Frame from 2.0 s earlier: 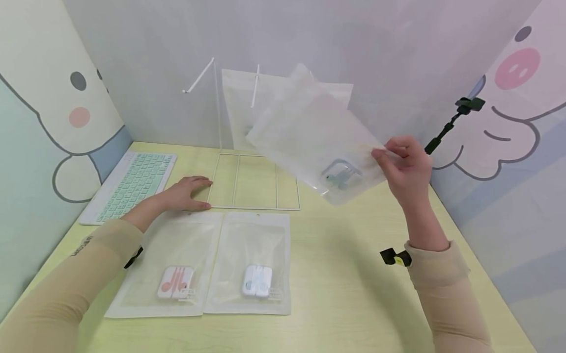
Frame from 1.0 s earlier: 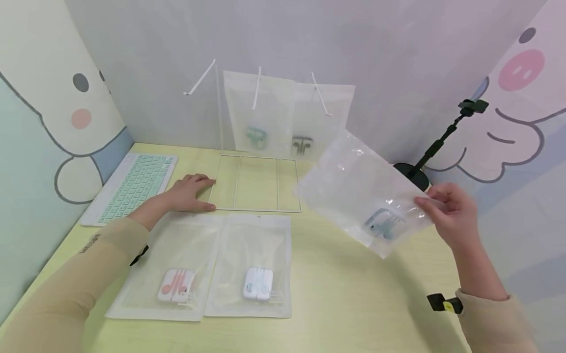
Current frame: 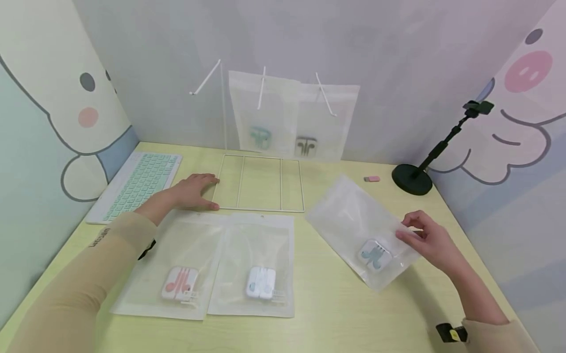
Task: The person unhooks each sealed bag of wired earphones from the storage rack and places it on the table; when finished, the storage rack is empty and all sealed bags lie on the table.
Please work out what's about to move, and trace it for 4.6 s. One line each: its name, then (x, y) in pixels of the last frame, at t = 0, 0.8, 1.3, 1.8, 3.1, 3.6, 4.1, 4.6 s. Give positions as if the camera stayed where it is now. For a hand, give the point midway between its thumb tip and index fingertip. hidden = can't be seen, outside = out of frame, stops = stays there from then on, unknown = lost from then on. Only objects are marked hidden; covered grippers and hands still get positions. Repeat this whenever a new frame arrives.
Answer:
sealed bag with blue earphones: (363, 232) (353, 258) (344, 266) (341, 265) stops
right hand: (403, 232) (377, 256) (366, 266) (360, 270) (320, 155) (304, 138) (291, 138) (289, 147)

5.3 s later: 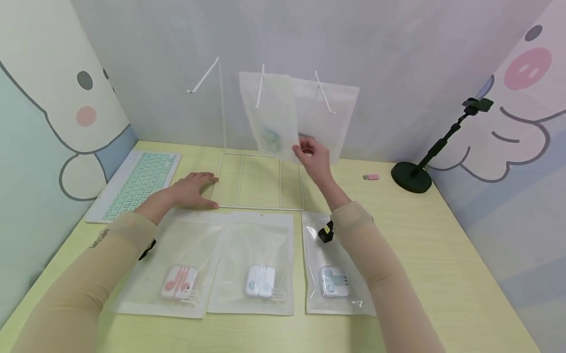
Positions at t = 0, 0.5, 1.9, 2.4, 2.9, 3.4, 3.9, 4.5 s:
sealed bag with teal earphones: (271, 116) (278, 115) (293, 116) (297, 119) (302, 122) (303, 125) (304, 125) (331, 130)
right hand: (295, 144) (308, 141) (339, 130) (348, 129) (353, 127) (358, 129) (364, 129) (395, 135)

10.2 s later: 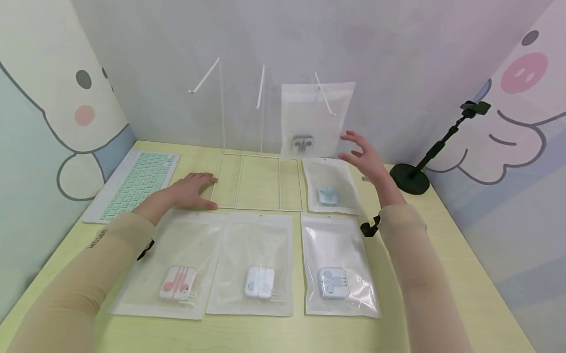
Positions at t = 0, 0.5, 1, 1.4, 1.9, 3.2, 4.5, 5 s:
sealed bag with black earphones: (315, 121) (315, 121) (319, 119) (324, 124) (330, 125) (350, 125) (364, 141) (373, 139)
right hand: (342, 145) (336, 141) (333, 150) (343, 151) (356, 150) (389, 141) (410, 156) (422, 155)

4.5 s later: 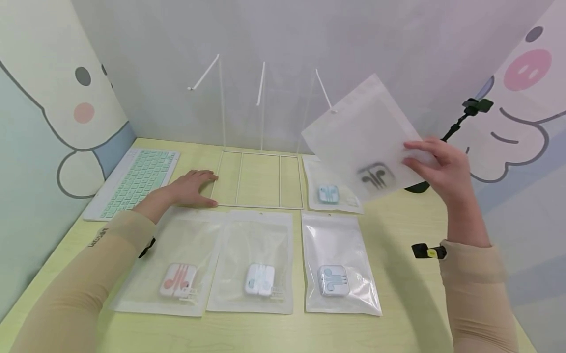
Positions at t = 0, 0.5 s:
right hand: (412, 154) (424, 153)

